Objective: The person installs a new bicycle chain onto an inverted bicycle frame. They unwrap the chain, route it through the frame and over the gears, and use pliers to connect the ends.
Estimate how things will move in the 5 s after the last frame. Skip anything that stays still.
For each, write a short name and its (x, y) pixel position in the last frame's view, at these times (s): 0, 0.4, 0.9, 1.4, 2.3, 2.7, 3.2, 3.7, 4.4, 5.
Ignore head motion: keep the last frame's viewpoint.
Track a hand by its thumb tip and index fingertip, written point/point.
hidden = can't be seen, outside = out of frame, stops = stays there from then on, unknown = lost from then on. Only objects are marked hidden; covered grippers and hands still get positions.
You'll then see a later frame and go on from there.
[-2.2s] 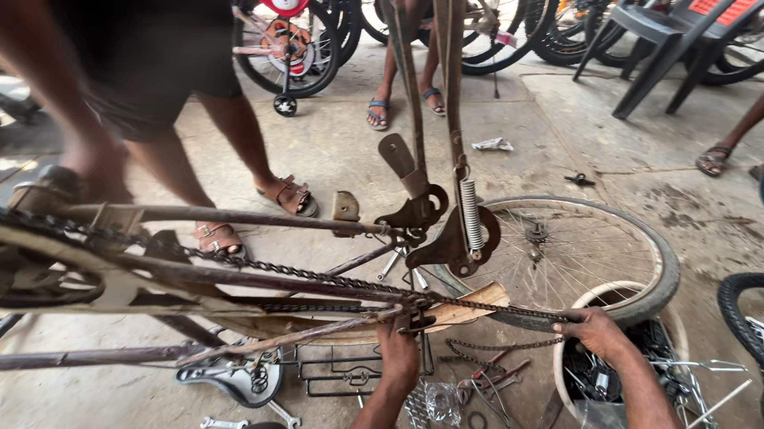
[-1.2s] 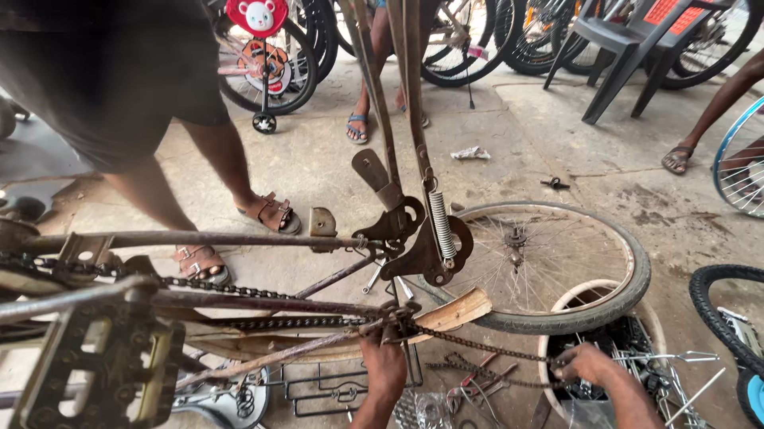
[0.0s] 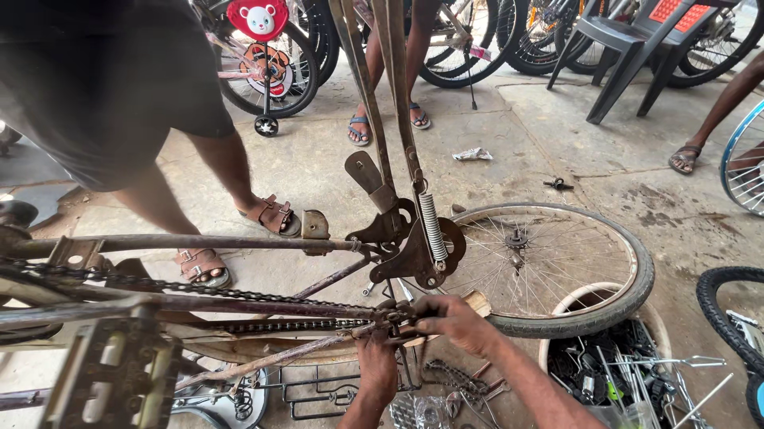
dark metal bicycle chain: (298, 300) (301, 301) (308, 301) (293, 298) (312, 292) (342, 308) (325, 290) (333, 290) (320, 291) (318, 297)
rusty kickstand with spring: (400, 161) (400, 161) (400, 161) (400, 161) (400, 161) (394, 157) (293, 190) (278, 235) stops
left hand: (382, 306)/(397, 303) (379, 304)/(403, 293) (400, 308)/(416, 297) (402, 311)/(418, 293) (433, 381)/(426, 365) (438, 182)/(409, 161) (376, 198)/(329, 221) (326, 219)/(292, 233) (424, 389)/(419, 372) (425, 319)/(426, 306)
right hand: (414, 329)/(412, 325) (427, 326)/(419, 319) (408, 332)/(406, 317) (400, 333)/(399, 318) (417, 315)/(421, 303) (413, 316)/(419, 307) (417, 314)/(426, 310) (421, 315)/(430, 307) (424, 315)/(431, 310) (428, 307)/(433, 307)

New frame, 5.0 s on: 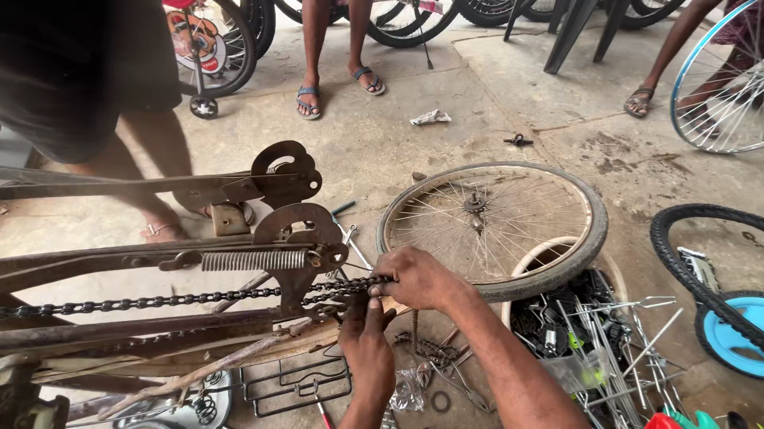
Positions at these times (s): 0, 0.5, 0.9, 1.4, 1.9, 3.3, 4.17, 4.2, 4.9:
dark metal bicycle chain: (251, 294) (253, 295) (247, 294) (260, 296) (261, 304) (247, 296) (253, 300) (255, 298) (268, 300)
left hand: (371, 302)/(373, 288) (366, 293)/(379, 287) (352, 291)/(366, 286) (368, 296)/(376, 287) (381, 299)/(387, 286) (393, 306)/(385, 297) (391, 313)/(385, 300) (389, 312)/(383, 299) (373, 298)/(374, 285)
right hand: (375, 288)/(381, 287) (384, 297)/(385, 285) (403, 298)/(404, 284) (419, 298)/(422, 286) (416, 307)/(412, 293) (373, 295)/(367, 285) (378, 294)/(366, 284) (379, 294)/(367, 283) (382, 296)/(368, 278)

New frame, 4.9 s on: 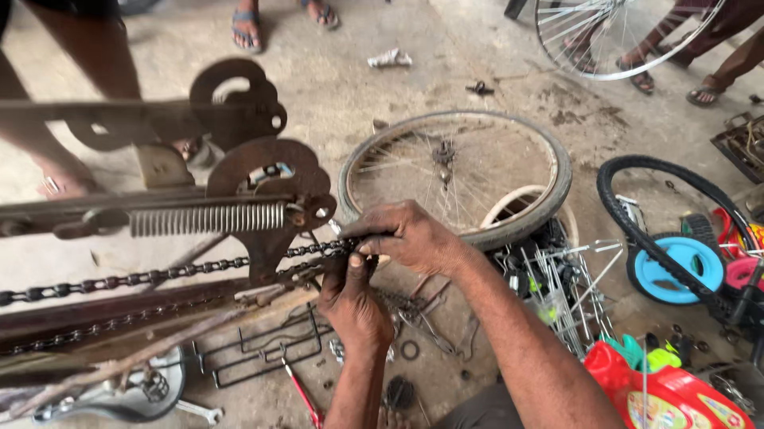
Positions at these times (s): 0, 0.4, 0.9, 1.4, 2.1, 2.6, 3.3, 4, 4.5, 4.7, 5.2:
left hand: (353, 256)/(352, 241) (356, 260)/(362, 249) stops
right hand: (363, 253)/(346, 233) (373, 255)/(359, 239) (375, 255)/(363, 240) (380, 254)/(366, 239) (375, 255)/(365, 240) stops

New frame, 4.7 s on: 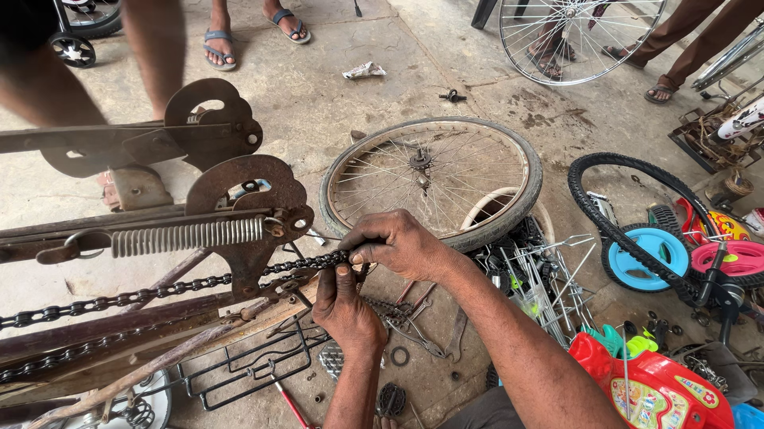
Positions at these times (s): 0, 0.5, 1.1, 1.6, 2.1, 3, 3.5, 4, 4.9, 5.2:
dark metal bicycle chain: (215, 280) (216, 277) (216, 278) (216, 279) (215, 281) (212, 275) (178, 268) (163, 270) (213, 274) (214, 276)
left hand: (342, 269)/(347, 258) (345, 268)/(346, 257) (346, 268)/(345, 263) (346, 268)/(346, 262) (345, 268)/(344, 263) (346, 272)/(342, 261) (359, 280)/(356, 272) (360, 287)/(359, 278) (333, 270)/(332, 255) (333, 270)/(332, 257)
right hand: (355, 258)/(346, 249) (354, 258)/(343, 245) (356, 261)/(341, 245) (354, 264)/(338, 246) (351, 268)/(334, 251) (344, 259)/(341, 248) (313, 212)/(311, 196) (303, 203)/(302, 187) (343, 261)/(341, 247) (346, 263)/(342, 251)

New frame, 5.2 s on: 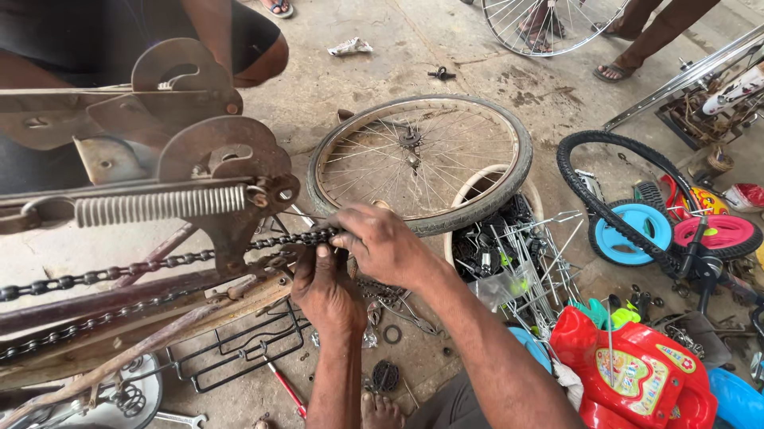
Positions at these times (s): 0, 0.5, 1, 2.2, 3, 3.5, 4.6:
left hand: (322, 248)/(321, 235) (324, 250)/(325, 239) (324, 251)/(326, 244) (327, 250)/(330, 242) (335, 251)/(339, 246) (334, 248)/(338, 240) (316, 256)/(324, 241)
right hand: (336, 240)/(331, 229) (338, 243)/(327, 225) (346, 244)/(336, 225) (347, 243)/(336, 225) (352, 239)/(322, 223) (355, 240)/(324, 224) (345, 247)/(328, 230)

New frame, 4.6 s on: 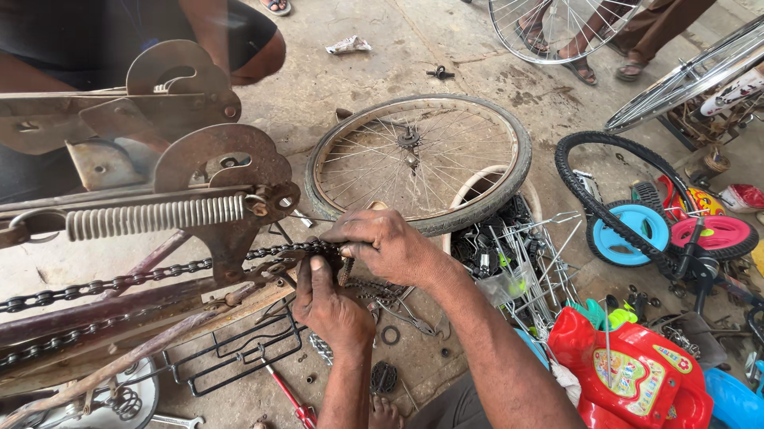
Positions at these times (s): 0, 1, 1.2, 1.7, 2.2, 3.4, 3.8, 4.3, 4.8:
left hand: (315, 261)/(324, 246) (317, 260)/(321, 252) (319, 259)/(324, 253) (328, 253)/(329, 244) (330, 252)/(331, 243) (325, 257)/(324, 244) (325, 257)/(323, 247) (323, 258)/(325, 249) (326, 256)/(334, 257)
right hand: (344, 251)/(327, 234) (346, 247)/(326, 232) (343, 247)/(324, 231) (340, 247)/(319, 231) (341, 245)/(322, 230) (317, 231)/(305, 219) (302, 252)/(289, 241) (332, 237)/(312, 231) (338, 228)/(321, 227)

